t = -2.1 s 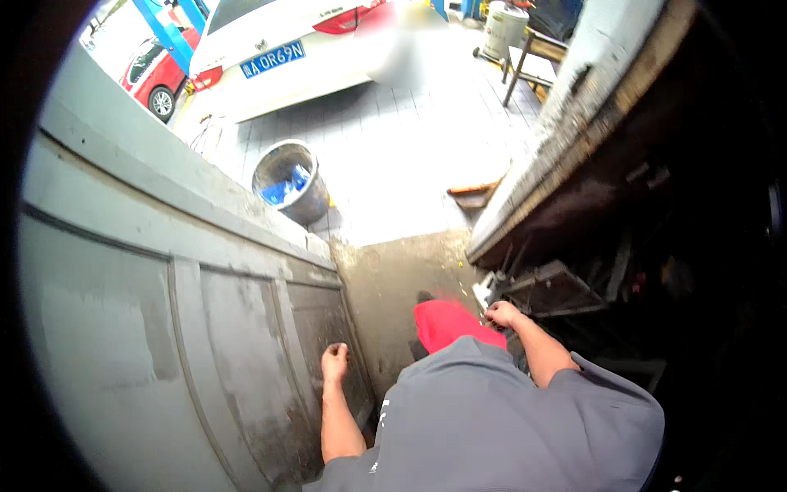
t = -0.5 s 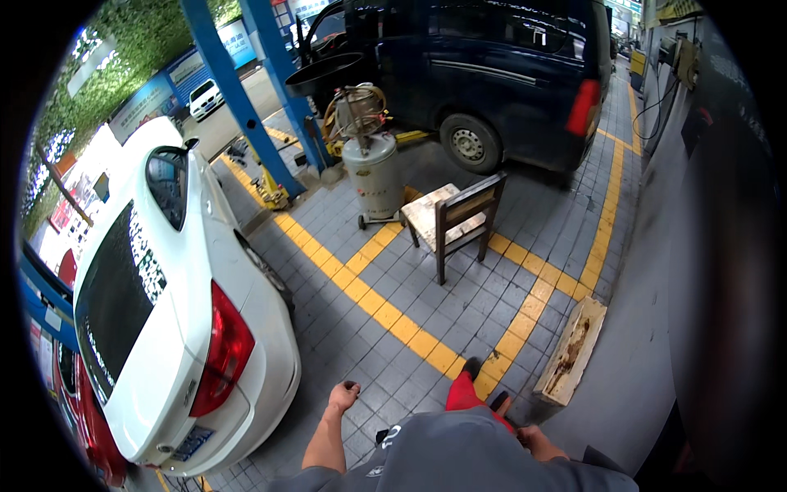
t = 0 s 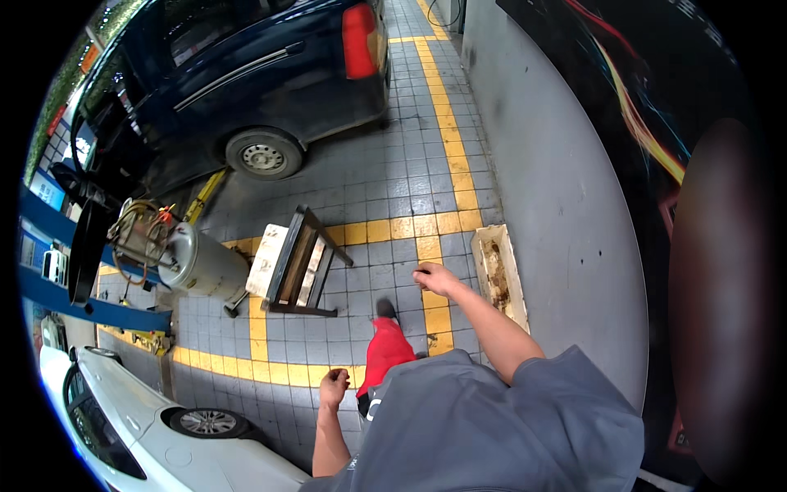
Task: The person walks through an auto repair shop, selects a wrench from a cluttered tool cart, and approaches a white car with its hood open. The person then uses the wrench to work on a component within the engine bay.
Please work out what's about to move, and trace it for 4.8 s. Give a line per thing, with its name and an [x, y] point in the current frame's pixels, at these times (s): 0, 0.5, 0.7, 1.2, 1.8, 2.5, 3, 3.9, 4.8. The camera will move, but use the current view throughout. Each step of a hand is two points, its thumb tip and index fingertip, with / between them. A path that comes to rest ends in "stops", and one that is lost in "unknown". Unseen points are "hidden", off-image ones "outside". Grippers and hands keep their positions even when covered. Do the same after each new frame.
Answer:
left hand: [344, 371]/[345, 372] [361, 190]/[360, 193] [377, 141]/[375, 146] [418, 63]/[416, 69] [422, 8]/[420, 11] outside outside [371, 5]/[370, 7] outside
right hand: [415, 276]/[416, 276] [482, 237]/[482, 244] [485, 208]/[485, 213] [475, 83]/[477, 86] [465, 59]/[465, 62] [428, 15]/[434, 17] [438, 22]/[438, 24] outside outside

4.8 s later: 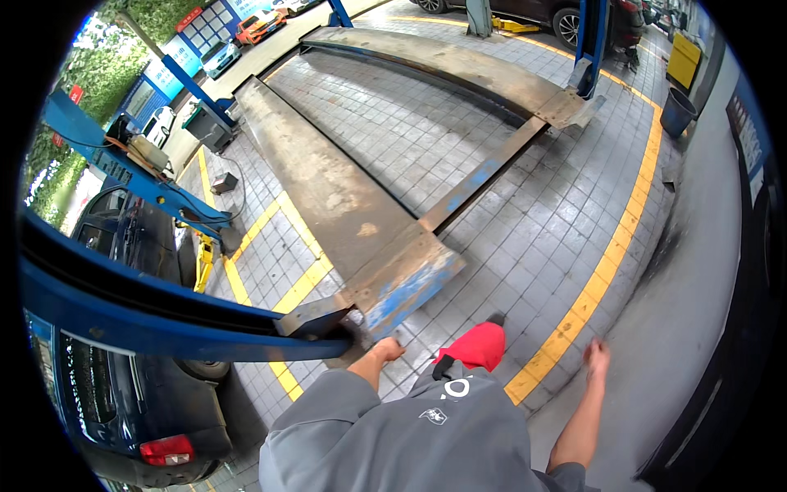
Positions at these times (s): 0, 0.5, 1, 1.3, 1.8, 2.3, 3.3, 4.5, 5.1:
left hand: [402, 352]/[396, 356] [538, 204]/[531, 210] [594, 153]/[588, 158] [607, 140]/[602, 144] [630, 78]/[627, 81] [633, 69]/[631, 71] [645, 42]/[643, 43] [674, 26]/[673, 26] [681, 34]/[684, 35]
right hand: [591, 343]/[587, 345] [608, 334]/[606, 335] [661, 227]/[659, 230] [672, 134]/[670, 136] [678, 156]/[677, 155] [673, 95]/[673, 97] [674, 77]/[674, 77] [679, 67]/[679, 68] [673, 60]/[672, 60]

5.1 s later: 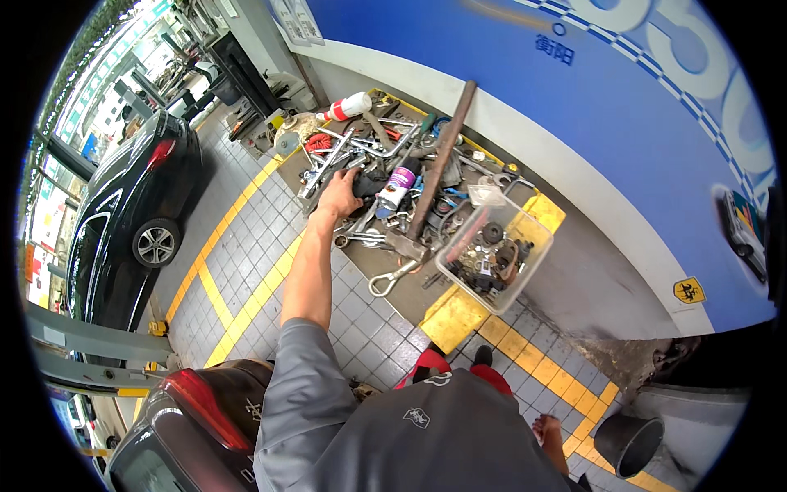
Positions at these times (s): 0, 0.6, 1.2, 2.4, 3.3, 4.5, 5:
black headlamp with strap: [364, 183] [314, 189] [548, 386] [541, 386] [514, 403] [492, 410] [488, 409]
long silver socket wrench: [333, 156] [333, 156] [333, 156] [333, 156] [333, 156] [362, 157] [382, 180]
left hand: [360, 202]/[360, 168] [321, 195]/[313, 176] [516, 362]/[512, 284] [370, 243]/[369, 232] [306, 179]/[302, 171] [340, 170]/[339, 164] [359, 190]/[355, 181]
right hand: [542, 414]/[537, 416] [533, 409]/[531, 407] [565, 419]/[563, 418] [560, 386]/[553, 380] [529, 396]/[520, 396] [509, 408]/[500, 410] [503, 409]/[494, 410]

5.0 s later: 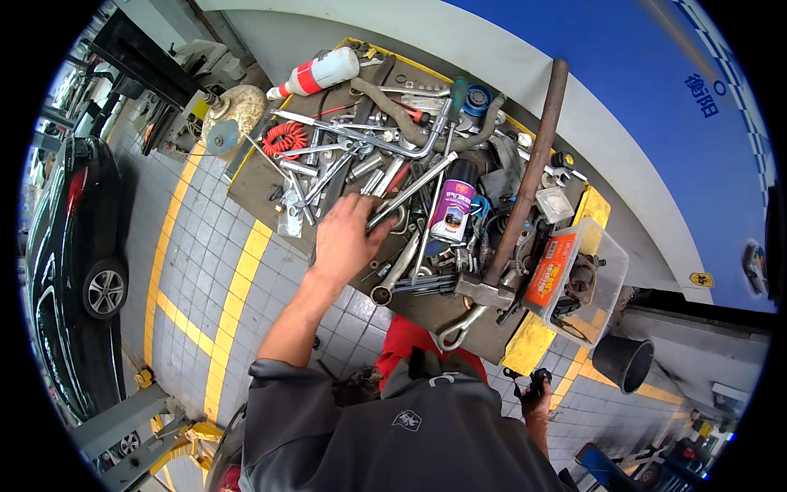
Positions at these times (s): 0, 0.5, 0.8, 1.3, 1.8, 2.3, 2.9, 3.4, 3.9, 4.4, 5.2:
black headlamp with strap: [535, 383] [535, 380] [534, 381] [532, 386] [535, 383] [539, 380] [539, 380] [537, 382] [534, 384] [534, 380] [552, 408]
long silver socket wrench: [411, 191] [397, 201] [397, 201] [397, 201] [397, 201] [397, 201] [397, 201] [397, 201] [397, 201] [397, 201] hidden
silver ring wrench and socket bunch: [330, 175] [337, 160] [316, 153] [297, 157] [355, 179] [235, 208] [230, 188] [284, 146] [302, 139] [316, 151] [396, 200]
left hand: [385, 216]/[373, 203] [331, 173]/[326, 160] [303, 160]/[300, 151] [315, 167]/[302, 162] [359, 187]/[344, 177] [223, 197]/[244, 186] [244, 164]/[250, 180] [296, 158]/[289, 147] [303, 155]/[296, 134] [341, 157]/[329, 162] [412, 212]/[386, 209]
right hand: [548, 379]/[538, 379] [548, 376]/[538, 377] [549, 378]/[539, 378] [548, 381]/[538, 380] [549, 380]/[539, 380] [552, 373]/[542, 373] [554, 374]/[544, 374] [551, 376]/[541, 374] [549, 379]/[539, 380] [549, 377]/[539, 380] [561, 406]/[552, 409]

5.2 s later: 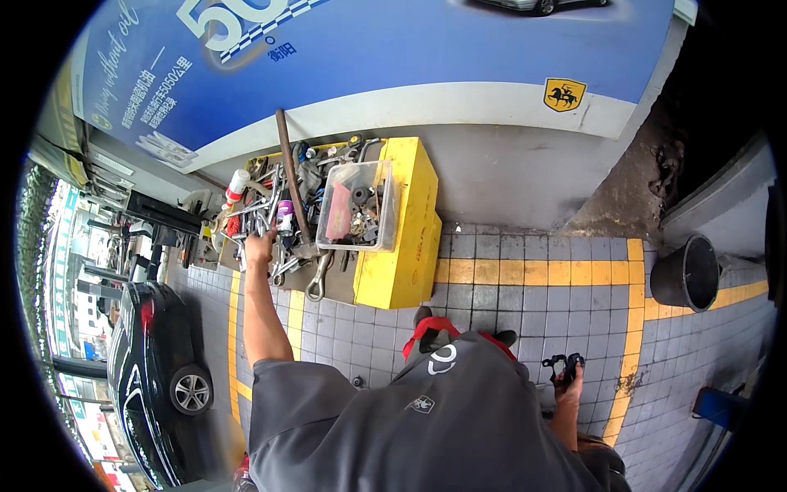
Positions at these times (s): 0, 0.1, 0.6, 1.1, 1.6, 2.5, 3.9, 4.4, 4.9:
black headlamp with strap: [568, 367] [565, 367] [589, 350] [663, 363] [712, 383] [637, 293] [509, 301] [490, 332] [481, 340]
silver ring wrench and socket bunch: [261, 226] [261, 216] [406, 219] [650, 288] [739, 317] [611, 350] [281, 179] stops
left hand: [272, 228]/[267, 234] [268, 218]/[260, 224] [384, 199]/[415, 218] [659, 256]/[656, 291] [749, 284]/[742, 316] [617, 344]/[617, 337] [287, 186]/[281, 189] [277, 179]/[276, 181] [283, 180]/[279, 189]
right hand: [580, 361]/[570, 367] [577, 359]/[567, 367] [600, 350]/[593, 350] [667, 369]/[663, 364] [714, 386]/[710, 382] [649, 284]/[639, 286] [517, 285]/[511, 296] [499, 318]/[493, 327] [493, 327]/[486, 334]

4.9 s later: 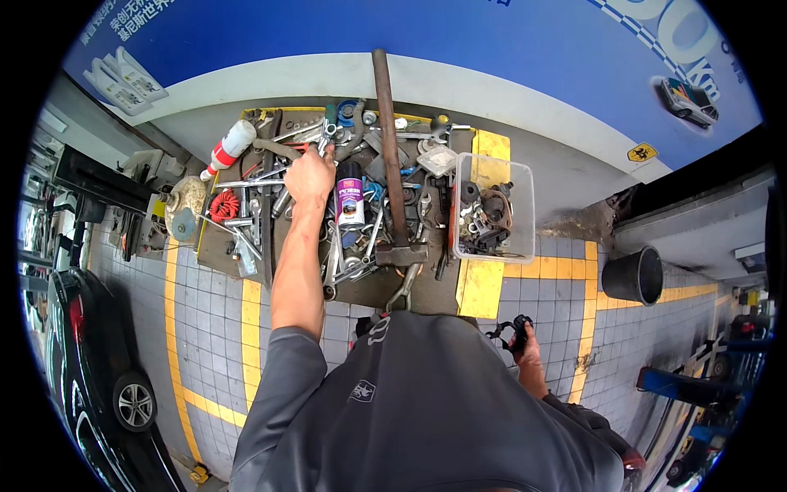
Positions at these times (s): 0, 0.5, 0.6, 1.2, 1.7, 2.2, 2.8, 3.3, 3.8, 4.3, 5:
black headlamp with strap: [516, 333] [508, 336] [509, 336] [506, 343] [502, 344] [520, 354] [593, 348] [628, 370] [616, 390] [677, 356] [695, 342]
silver ring wrench and socket bunch: [326, 141] [317, 139] [317, 133] [305, 126] [315, 126] [304, 112] [589, 203] [686, 267] [692, 299] [670, 286] [707, 275]
left hand: [331, 147]/[314, 159] [329, 143]/[310, 144] [328, 140]/[310, 138] [320, 128]/[320, 139] [327, 127]/[305, 143] [315, 117]/[298, 116] [612, 169]/[592, 168] [690, 265]/[685, 269] [693, 306]/[689, 304] [669, 293]/[666, 286] [706, 281]/[704, 278]
right hand: [528, 321]/[519, 328] [522, 325]/[513, 333] [522, 327]/[513, 334] [519, 335]/[510, 342] [515, 337]/[506, 344] [533, 352]/[522, 356] [601, 349]/[591, 349] [633, 373]/[626, 371] [620, 394]/[615, 393] [682, 355]/[674, 358] [696, 342]/[695, 343]

